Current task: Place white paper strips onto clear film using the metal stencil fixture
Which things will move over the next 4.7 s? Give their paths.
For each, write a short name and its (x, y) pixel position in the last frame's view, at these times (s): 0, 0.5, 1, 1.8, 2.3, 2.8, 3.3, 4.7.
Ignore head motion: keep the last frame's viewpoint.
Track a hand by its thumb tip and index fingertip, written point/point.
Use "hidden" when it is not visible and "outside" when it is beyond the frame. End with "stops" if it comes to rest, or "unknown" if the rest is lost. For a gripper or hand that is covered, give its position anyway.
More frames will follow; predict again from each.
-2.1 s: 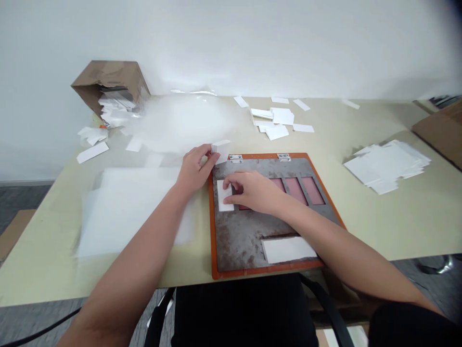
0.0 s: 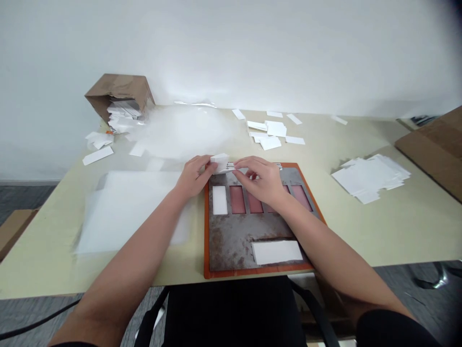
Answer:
white paper strip: (226, 170) (237, 196) (238, 199) stops
right hand: (236, 170)/(233, 171) (241, 184)/(238, 182) (241, 188)/(239, 187) (241, 188)/(239, 186) (241, 188)/(239, 187) (241, 187)/(238, 188) (240, 189)/(239, 189) (238, 171)/(234, 168)

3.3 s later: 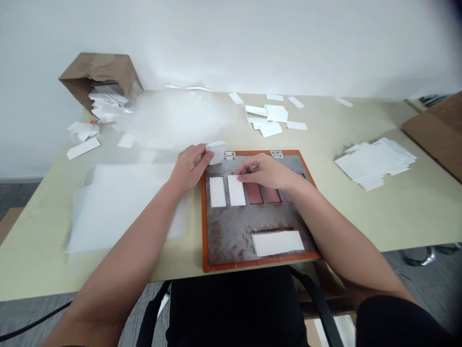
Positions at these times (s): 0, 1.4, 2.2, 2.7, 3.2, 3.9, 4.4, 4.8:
white paper strip: hidden (225, 160) (254, 187) stops
small stack of white paper strips: (215, 151) (216, 154) (215, 153) (216, 153) (216, 153) (216, 153) (218, 154) (231, 165)
left hand: (211, 152)/(203, 163) (213, 155)/(213, 160) (212, 153)/(202, 164) (212, 152)/(199, 164) (211, 153)/(200, 164) (211, 153)/(200, 164) (214, 153)/(201, 166) (228, 167)/(223, 176)
right hand: (238, 180)/(237, 179) (236, 160)/(232, 158) (256, 173)/(254, 173) (256, 175)/(256, 176) (256, 176)/(254, 178) (253, 187)/(254, 185) (253, 177)/(250, 170) (249, 174)/(238, 160)

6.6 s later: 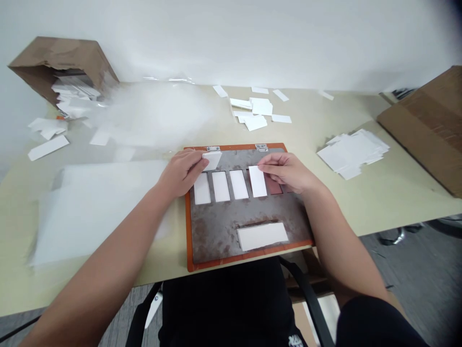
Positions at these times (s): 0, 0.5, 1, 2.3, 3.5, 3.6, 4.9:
left hand: (205, 160)/(191, 171) (205, 160)/(191, 171) (204, 160)/(190, 171) (205, 160)/(191, 171) (207, 160)/(191, 172) (207, 160)/(192, 172) (204, 160)/(212, 158)
right hand: (257, 169)/(260, 168) (256, 168)/(259, 171) (255, 171)/(257, 172) (254, 190)/(253, 179) (252, 172)/(249, 165) (247, 171)/(240, 159) (278, 166)/(278, 164)

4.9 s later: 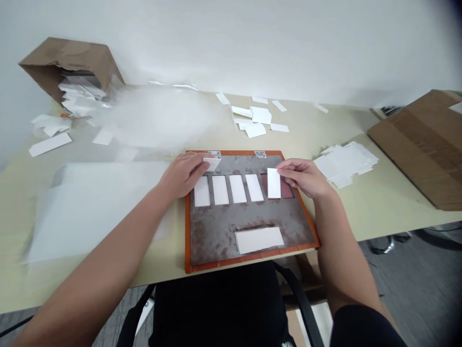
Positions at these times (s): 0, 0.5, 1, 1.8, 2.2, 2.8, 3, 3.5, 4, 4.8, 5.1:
white paper strip: hidden hidden hidden hidden hidden hidden hidden (220, 168) (289, 177) (288, 183) (287, 183)
left hand: (206, 163)/(212, 162) (207, 163)/(211, 158) (207, 163)/(211, 160) (207, 163)/(211, 159) (207, 163)/(211, 160) (208, 165)/(208, 168) (210, 167)/(198, 178) (215, 172)/(215, 172) (210, 169)/(214, 169) stops
right hand: (276, 172)/(275, 171) (274, 174)/(273, 173) (273, 173)/(272, 173) (272, 174)/(271, 174) (270, 179)/(269, 175) (271, 184)/(272, 176) (266, 179)/(267, 174) (228, 163)/(227, 166) (292, 164)/(294, 166) (286, 171)/(285, 173) (285, 171)/(284, 173)

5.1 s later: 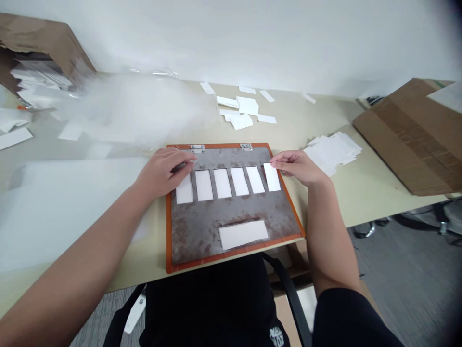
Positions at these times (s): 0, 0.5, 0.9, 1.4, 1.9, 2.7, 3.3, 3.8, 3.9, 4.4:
right hand: (271, 165)/(271, 166) (269, 164)/(271, 166) (268, 166)/(269, 167) (266, 168)/(269, 167) (267, 181)/(268, 172) (267, 182)/(267, 173) (269, 180)/(269, 171) (240, 239)/(238, 214) (232, 253)/(232, 228) (230, 250)/(236, 224)

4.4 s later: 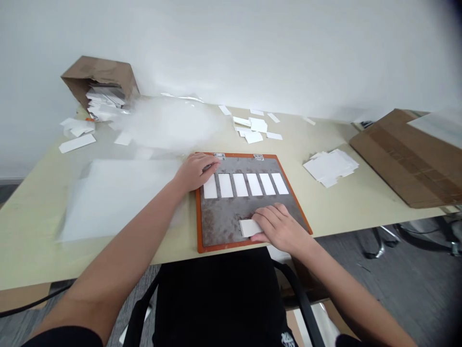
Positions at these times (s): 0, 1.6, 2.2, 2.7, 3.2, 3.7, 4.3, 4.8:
hinged metal stencil plate: (244, 199) (259, 106) (239, 117) (238, 121) stops
clear film strip: hidden (210, 207) (210, 207) (210, 207) (210, 207) (211, 207) (209, 194) (209, 192)
left hand: (216, 165)/(219, 167) (205, 147)/(201, 133) (206, 153)/(204, 138) (202, 156)/(206, 149) (220, 186)/(214, 145) (219, 195)/(206, 139) (218, 191)/(206, 140) (218, 190)/(206, 142)
right hand: (249, 239)/(252, 219) (268, 47)/(287, 69) (235, 74)/(242, 95) (221, 99)/(226, 83) (217, 218)/(219, 199) (217, 215)/(218, 196) (218, 193)/(221, 199) (215, 188)/(219, 194)

